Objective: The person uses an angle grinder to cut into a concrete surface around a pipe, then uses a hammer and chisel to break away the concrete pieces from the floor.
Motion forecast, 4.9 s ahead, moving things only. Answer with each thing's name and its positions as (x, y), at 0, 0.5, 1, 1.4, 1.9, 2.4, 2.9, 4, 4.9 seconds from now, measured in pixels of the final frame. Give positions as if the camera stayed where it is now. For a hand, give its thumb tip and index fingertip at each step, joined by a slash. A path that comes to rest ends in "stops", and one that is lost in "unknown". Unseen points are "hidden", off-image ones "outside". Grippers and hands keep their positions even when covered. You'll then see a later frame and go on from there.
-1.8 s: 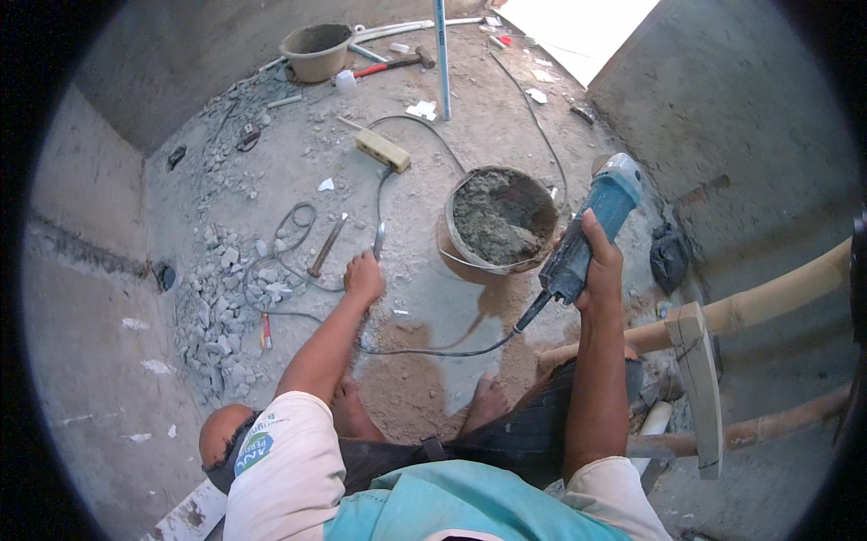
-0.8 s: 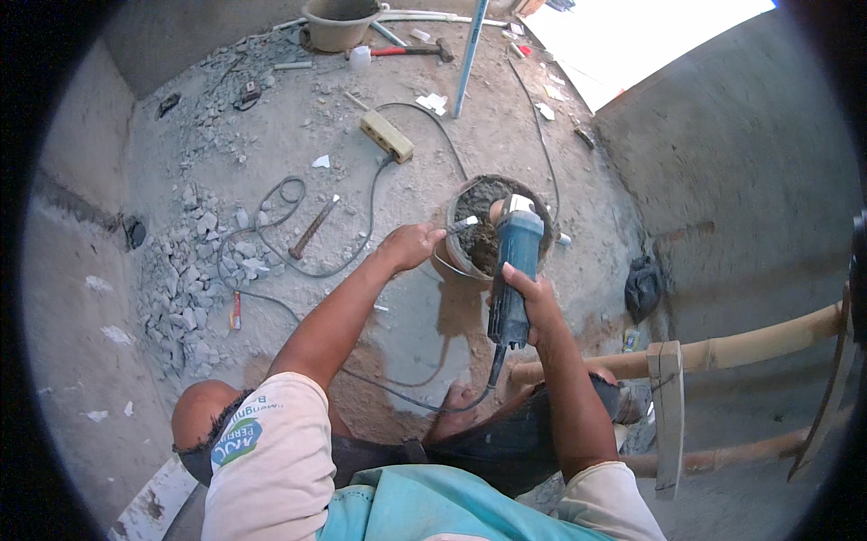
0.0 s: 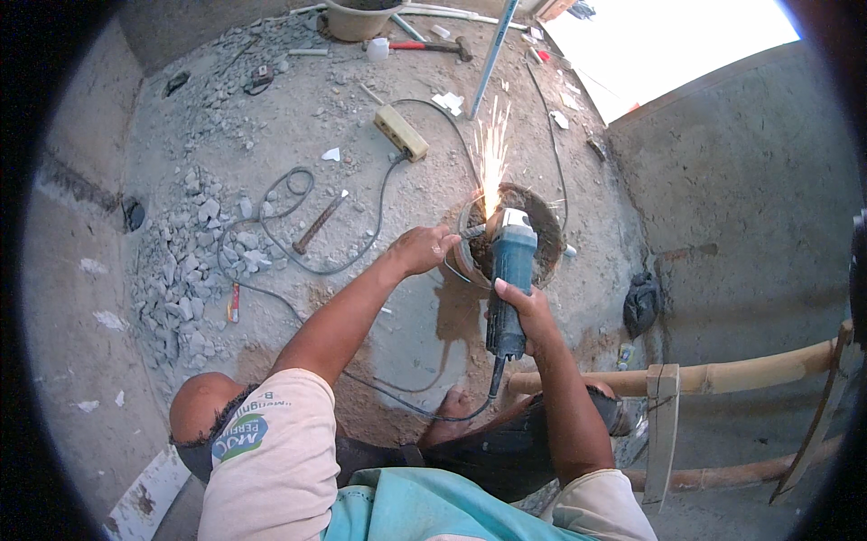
right hand: (501, 283)/(500, 291) (502, 284)/(501, 291) (504, 281)/(502, 291) (502, 282)/(500, 291) (519, 274)/(514, 284) (503, 281)/(502, 289) stops

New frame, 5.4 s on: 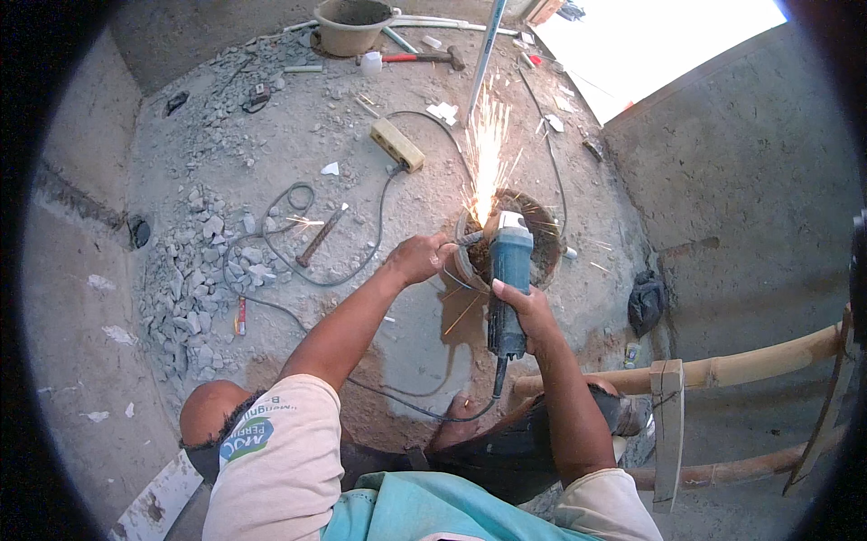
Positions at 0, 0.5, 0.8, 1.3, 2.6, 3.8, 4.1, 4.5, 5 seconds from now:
blue corded angle grinder: (509, 279) (511, 278) (510, 280) (512, 282) (516, 279) (522, 280) (529, 276) (533, 274) (513, 283)
right hand: (498, 284)/(499, 293) (498, 286)/(499, 291) (497, 287)/(499, 292) (499, 291)/(500, 297) (506, 285)/(505, 294) (512, 282)/(510, 291) (519, 276)/(514, 285) (521, 278)/(515, 284) (501, 288)/(501, 295)

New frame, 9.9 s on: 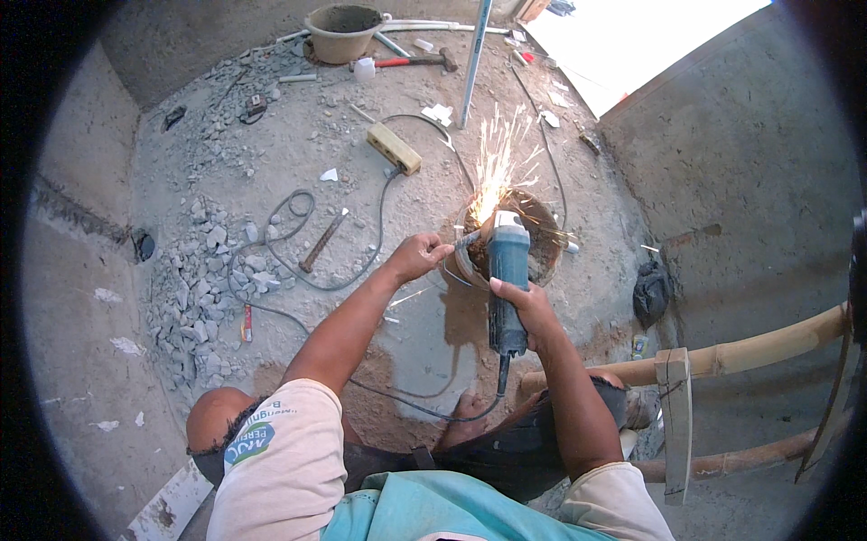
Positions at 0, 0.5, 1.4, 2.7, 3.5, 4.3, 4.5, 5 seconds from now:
blue corded angle grinder: (508, 276) (507, 277) (519, 274) (507, 274) (506, 272) (510, 275) (521, 273) (550, 260)
ribbed steel rebar chisel: (447, 249) (446, 248) (450, 247) (447, 248) (449, 246) (448, 245) (446, 240) (455, 203)
left hand: (452, 249)/(438, 260) (451, 248)/(438, 259) (452, 248)/(439, 260) (449, 247)/(441, 260) (449, 247)/(440, 257) (449, 245)/(440, 256) (447, 240)/(440, 253) (453, 183)/(461, 212)
right hand: (495, 283)/(498, 290) (495, 284)/(499, 291) (510, 276)/(508, 287) (494, 282)/(497, 288) (494, 280)/(497, 283) (498, 281)/(501, 286) (509, 276)/(509, 283) (538, 262)/(533, 264)

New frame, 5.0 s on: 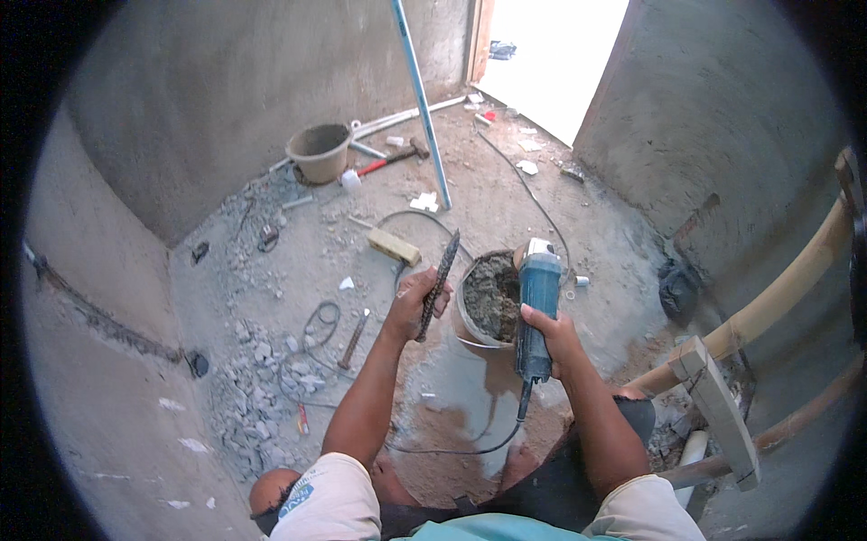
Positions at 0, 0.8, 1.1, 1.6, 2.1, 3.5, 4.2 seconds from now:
blue corded angle grinder: (538, 306) (544, 304) (543, 308) (533, 326) (514, 343) stops
ribbed steel rebar chisel: (439, 284) (447, 288) (452, 296) (454, 316) stops
left hand: (431, 269)/(447, 290) (437, 266)/(462, 300) (453, 291)/(452, 311) (456, 317)/(452, 318) stops
right hand: (525, 311)/(526, 314) (531, 309)/(530, 312) (530, 315)/(532, 319) (522, 334)/(524, 339) (504, 352)/(510, 355) (497, 349)/(503, 355) (498, 351)/(503, 355)

